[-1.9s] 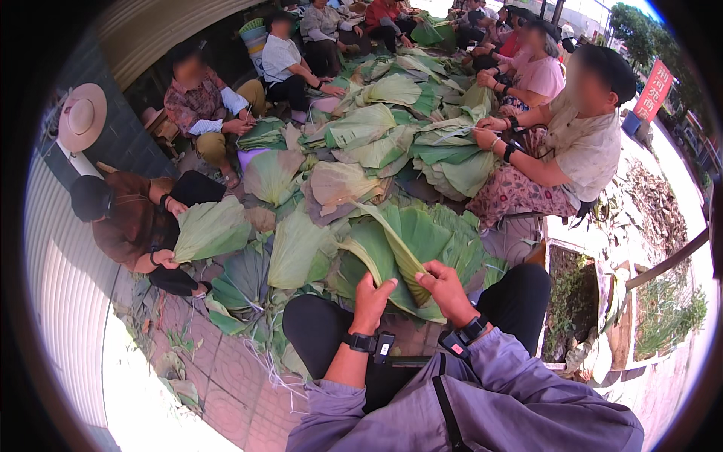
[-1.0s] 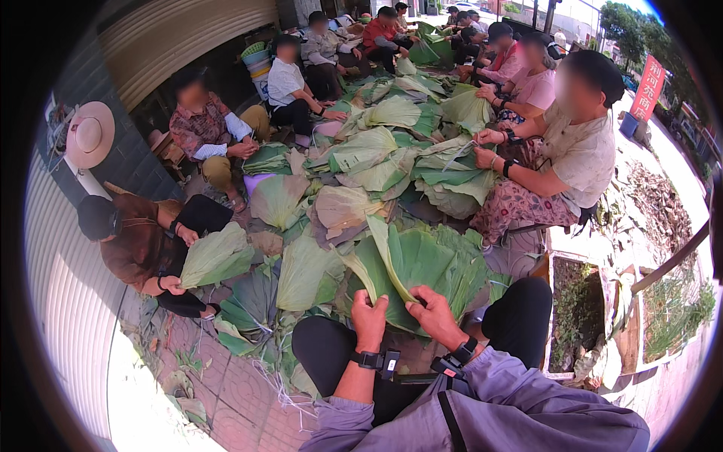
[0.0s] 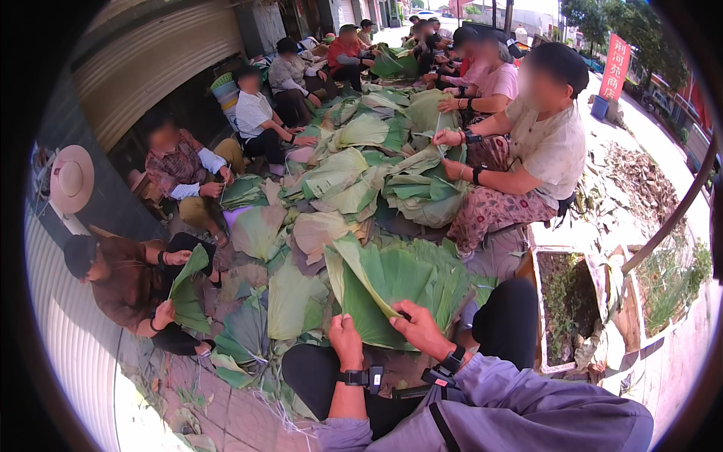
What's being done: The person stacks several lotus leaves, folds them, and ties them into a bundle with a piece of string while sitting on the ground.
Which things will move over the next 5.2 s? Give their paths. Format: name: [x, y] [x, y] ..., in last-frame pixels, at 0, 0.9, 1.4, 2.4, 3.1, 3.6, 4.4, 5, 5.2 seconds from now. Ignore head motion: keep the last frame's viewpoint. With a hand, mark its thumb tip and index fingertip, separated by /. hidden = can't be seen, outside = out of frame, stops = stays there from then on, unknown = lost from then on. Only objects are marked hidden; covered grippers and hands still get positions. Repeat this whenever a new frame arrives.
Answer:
green lotus leaf with brown patch: [367, 279] [380, 278] [427, 265] [398, 287] [414, 286] [412, 285] [416, 286] [410, 287] [414, 295]
green lotus leaf with pale curled edge: [348, 292] [361, 292] [349, 287] [277, 270] [320, 266] [319, 266] [318, 268] [317, 271] [337, 255]
left hand: [345, 315]/[346, 315] [358, 315]/[358, 315] [314, 309]/[316, 310] [251, 324]/[253, 314] [281, 307]/[283, 299] [284, 308]/[286, 302] [286, 306]/[286, 303] [300, 304]/[294, 291] [326, 299]/[319, 287]
right hand: [393, 321]/[392, 312] [397, 323]/[393, 319] [462, 267]/[451, 258] [417, 337]/[414, 332] [447, 281]/[448, 281] [444, 278]/[449, 278] [451, 287]/[455, 287] [462, 270]/[461, 271] [470, 270]/[469, 271]

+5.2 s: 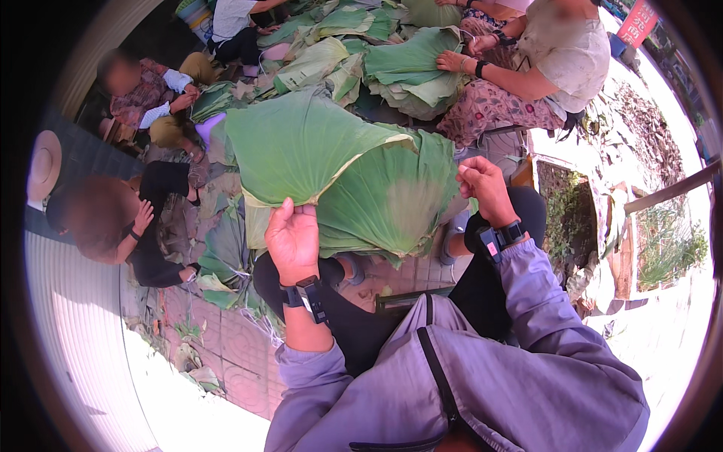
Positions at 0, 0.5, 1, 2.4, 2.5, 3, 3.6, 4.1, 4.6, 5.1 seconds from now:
green lotus leaf with pale curled edge: [299, 149] [385, 177] [358, 169] [381, 185] [381, 186] [383, 183] [384, 181] [382, 179] [376, 170] [368, 160]
stack of lotus leaves: [364, 220] [364, 220] [364, 220] [364, 220] [364, 220] [393, 195] [396, 191] [399, 187] [400, 184] [404, 178]
left hand: [289, 204]/[281, 190] [379, 229]/[376, 224] [371, 213]/[365, 200] [396, 235]/[386, 218] [409, 246]/[394, 219] [416, 261]/[408, 220] [411, 252]/[407, 215] [403, 240]/[401, 209] [391, 229]/[387, 199] [382, 220]/[383, 194]
right hand: [462, 169]/[461, 170] [449, 187]/[448, 190] [443, 219]/[438, 227] [429, 252]/[430, 250] [425, 247]/[424, 245] [424, 238]/[422, 234] [420, 235]/[417, 230] [413, 240]/[411, 239] [409, 244]/[407, 243] [406, 249]/[406, 246]

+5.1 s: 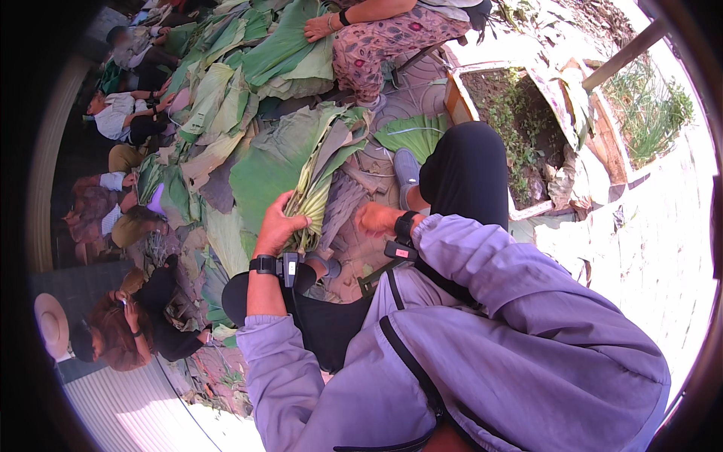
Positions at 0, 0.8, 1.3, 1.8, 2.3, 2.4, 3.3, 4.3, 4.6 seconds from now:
green lotus leaf with pale curled edge: [269, 172] [258, 176] [257, 176] [295, 175] [298, 173] [299, 173] stops
white string: [411, 130] [411, 130] [411, 130] [411, 130] [411, 130] [411, 130] [427, 134] [444, 132] [448, 116]
left hand: [308, 220]/[302, 193] [291, 220]/[287, 195] [291, 221]/[288, 196] [353, 237]/[329, 208] [354, 240]/[331, 214] [354, 241]/[330, 216] [354, 252]/[335, 224] stops
right hand: [357, 229]/[355, 226] [354, 226]/[350, 228] [342, 207]/[341, 210] [464, 84]/[453, 82] [454, 157]/[454, 157] [449, 163]/[450, 163] [448, 152]/[449, 152] [450, 148]/[450, 149] [452, 121]/[449, 119]

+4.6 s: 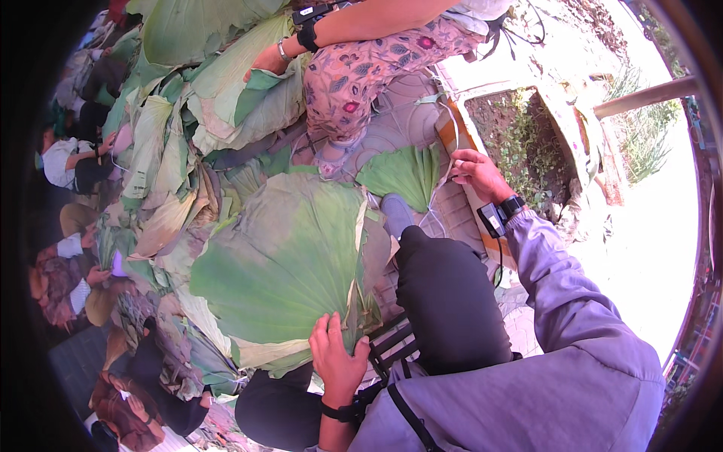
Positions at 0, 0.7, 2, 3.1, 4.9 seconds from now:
green lotus leaf with pale curled edge: [285, 260] [278, 256] [270, 290] [270, 290] [275, 266]
stack of lotus leaves: [288, 267] [283, 267] [274, 309] [274, 309] [282, 275]
white string: [454, 158] [542, 200] [307, 385] [292, 352] [395, 173]
left hand: [363, 341]/[335, 316] [352, 327]/[326, 306] [286, 394]/[309, 391] [206, 368]/[219, 359] [354, 279]/[331, 259]
right hand: [458, 163]/[451, 157] [594, 200]/[584, 165] [343, 394]/[326, 373] [360, 369]/[357, 371] [464, 257]/[447, 260]

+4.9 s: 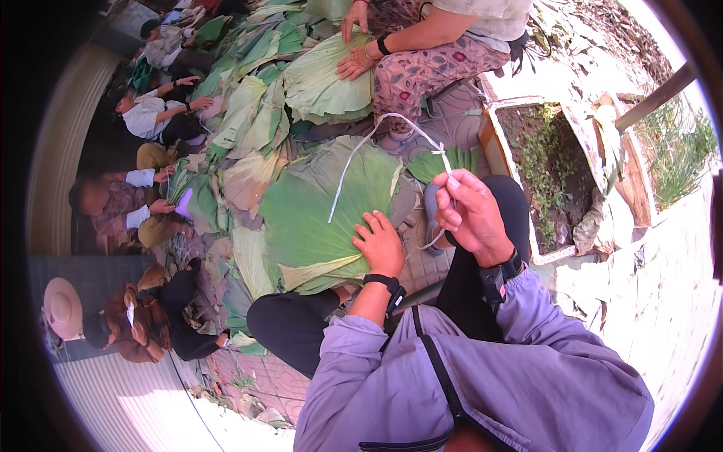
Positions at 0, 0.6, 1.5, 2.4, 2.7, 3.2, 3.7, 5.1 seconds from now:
green lotus leaf with pale curled edge: [328, 209] [326, 208] [295, 218] hidden hidden hidden hidden hidden
stack of lotus leaves: [331, 215] [330, 214] [315, 210] [281, 234] [278, 240] stops
white string: [412, 124] [409, 121] [388, 121] [318, 109] [299, 107] [324, 196] [332, 197] [325, 200]
left hand: [387, 236]/[372, 211] [384, 230]/[371, 212] [349, 241]/[332, 213] [311, 275]/[294, 255] [313, 280]/[296, 262] [316, 281]/[298, 263] stops
right hand: [454, 182]/[442, 182] [451, 181]/[438, 182] [459, 172]/[447, 172] [529, 114]/[513, 84] [340, 172]/[337, 162] [345, 217]/[343, 205] [371, 213]/[366, 205] [345, 211]/[335, 203]

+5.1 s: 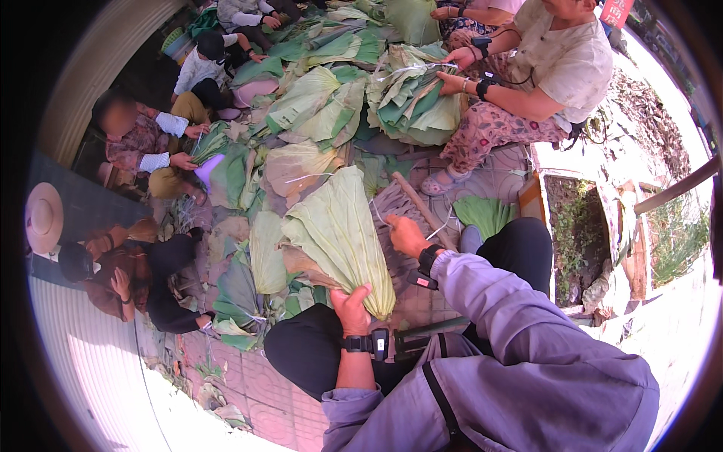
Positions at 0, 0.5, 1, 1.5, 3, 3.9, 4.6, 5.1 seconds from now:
stack of lotus leaves: [339, 237] [336, 241] [347, 236] [339, 240] [348, 235] [348, 236] [347, 237] [361, 231]
white string: [376, 212] [367, 210] [301, 179] [381, 247] [396, 243] [399, 236] [394, 261] [367, 146]
left hand: [367, 287]/[348, 263] [363, 294]/[344, 270] [377, 284]/[357, 261] [375, 282]/[357, 261] [383, 275]/[371, 257] [381, 274]/[367, 257] [374, 275]/[360, 258] [394, 263]/[378, 248]
right hand: [394, 229]/[385, 219] [386, 231]/[379, 224] [395, 239]/[384, 224] [392, 256]/[389, 250] [421, 249]/[414, 238] [431, 241]/[429, 235] [414, 277]/[411, 275] [410, 299]/[403, 296]

